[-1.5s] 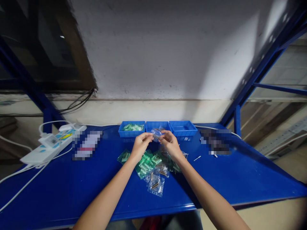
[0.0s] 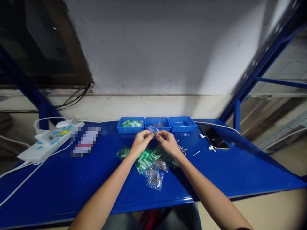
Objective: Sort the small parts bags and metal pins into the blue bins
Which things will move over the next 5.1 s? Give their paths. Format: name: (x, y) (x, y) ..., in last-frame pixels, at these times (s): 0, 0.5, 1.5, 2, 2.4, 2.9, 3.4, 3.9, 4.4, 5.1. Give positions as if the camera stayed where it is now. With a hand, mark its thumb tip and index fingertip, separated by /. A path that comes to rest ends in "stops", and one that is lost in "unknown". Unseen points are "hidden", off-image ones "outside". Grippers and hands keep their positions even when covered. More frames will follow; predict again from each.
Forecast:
small clear parts bag: (154, 130) (156, 130) (163, 125) hidden hidden hidden hidden hidden hidden hidden
small clear parts bag: hidden hidden hidden hidden (156, 136) (156, 131) (157, 129) (153, 130) (154, 130) (162, 123)
left hand: (154, 134)/(154, 136) (156, 135)/(156, 135) (157, 136)/(158, 138) (159, 144)/(158, 141) (153, 137)/(155, 136) (151, 130)/(154, 134) (154, 135)/(158, 135) (150, 132)/(153, 130) (151, 129)/(153, 132) (150, 132)/(150, 134)
right hand: (157, 135)/(156, 137) (157, 134)/(158, 137) (169, 126)/(168, 129) (169, 130)/(166, 124) (158, 129)/(158, 136) (159, 132)/(157, 132) (159, 130)/(156, 132) (157, 133)/(154, 134) (159, 133)/(155, 132) (168, 126)/(168, 125)

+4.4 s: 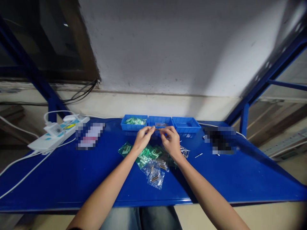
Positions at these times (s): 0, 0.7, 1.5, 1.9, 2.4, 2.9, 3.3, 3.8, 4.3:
small clear parts bag: (158, 128) (166, 123) (157, 130) (158, 128) (159, 128) (162, 126) (195, 109) (200, 106) hidden
left hand: (154, 128)/(156, 131) (153, 131)/(153, 133) (153, 135)/(156, 136) (153, 133)/(156, 133) (155, 132)/(156, 130) (155, 134)/(159, 134) (166, 145)/(163, 143) (161, 147)/(164, 143) (156, 131)/(155, 129)
right hand: (162, 132)/(158, 130) (172, 125)/(172, 124) (157, 133)/(156, 133) (161, 131)/(160, 130) (162, 129)/(159, 132) (166, 130)/(165, 126) (196, 116)/(201, 113) (198, 115)/(205, 114) (165, 128)/(163, 129)

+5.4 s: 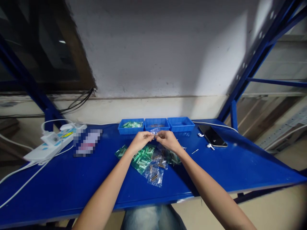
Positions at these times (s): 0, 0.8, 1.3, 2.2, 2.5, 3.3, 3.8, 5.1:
small clear parts bag: (154, 133) (155, 135) (155, 131) (153, 131) (154, 133) (188, 114) hidden hidden
left hand: (155, 137)/(155, 137) (150, 134)/(154, 134) (153, 130)/(154, 132) (150, 129)/(153, 133) (151, 131)/(152, 131) (157, 144)/(164, 142) (154, 144)/(156, 148) (153, 134)/(154, 135)
right hand: (157, 137)/(156, 140) (157, 133)/(158, 132) (160, 134)/(157, 135) (158, 132)/(155, 131) (159, 136)/(151, 133) (190, 115)/(191, 113) (162, 139)/(156, 138) (158, 132)/(158, 132)

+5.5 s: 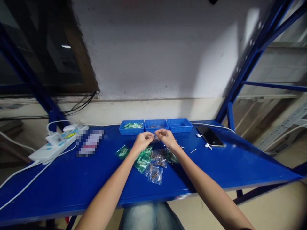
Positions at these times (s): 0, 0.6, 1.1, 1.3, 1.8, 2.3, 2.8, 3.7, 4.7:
left hand: (154, 138)/(154, 137) (152, 140)/(155, 138) (152, 139)/(154, 139) (152, 141)/(154, 140) (148, 139)/(153, 135) (151, 133)/(151, 135) (156, 137)/(157, 137) (154, 135)/(156, 135) (152, 133)/(153, 132)
right hand: (155, 133)/(155, 134) (155, 140)/(155, 141) (156, 140)/(157, 144) (157, 141)/(157, 144) (157, 138)/(156, 140) (159, 136)/(152, 131) (157, 130)/(157, 137) (158, 128)/(154, 135) (158, 129)/(155, 134)

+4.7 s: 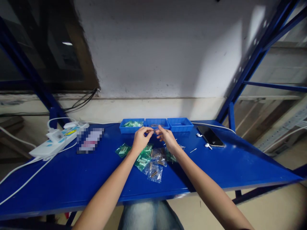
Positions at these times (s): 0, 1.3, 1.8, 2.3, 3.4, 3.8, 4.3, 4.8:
small clear parts bag: (155, 130) (166, 117) hidden hidden hidden hidden hidden hidden
left hand: (153, 132)/(154, 131) (154, 139)/(155, 140) (150, 130)/(148, 132) (151, 131)/(150, 132) (150, 136)/(152, 135) (148, 130)/(151, 134) (151, 131)/(151, 132) (154, 132)/(153, 133)
right hand: (158, 128)/(155, 132) (170, 119)/(167, 117) (153, 134)/(155, 137) (154, 130)/(155, 131) (154, 136)/(154, 135) (157, 131)/(157, 130) (158, 135)/(155, 129) (153, 133)/(154, 131)

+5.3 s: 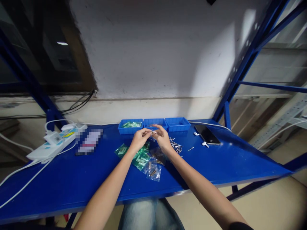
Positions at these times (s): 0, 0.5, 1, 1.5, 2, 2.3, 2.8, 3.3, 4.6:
small clear parts bag: (153, 134) (152, 132) (150, 133) (166, 119) hidden hidden hidden hidden hidden
left hand: (152, 133)/(152, 133) (147, 131)/(151, 132) (149, 129)/(149, 130) (157, 141)/(158, 137) (156, 149)/(156, 145) (152, 139)/(153, 140) (151, 135)/(153, 136) (150, 133)/(150, 131) (148, 129)/(149, 135)
right hand: (153, 134)/(152, 126) (153, 131)/(153, 133) (155, 135)/(150, 134) (169, 120)/(167, 119) (157, 129)/(154, 129) (156, 127)/(154, 130) (156, 127)/(158, 126) (153, 129)/(154, 129) (153, 136)/(149, 135)

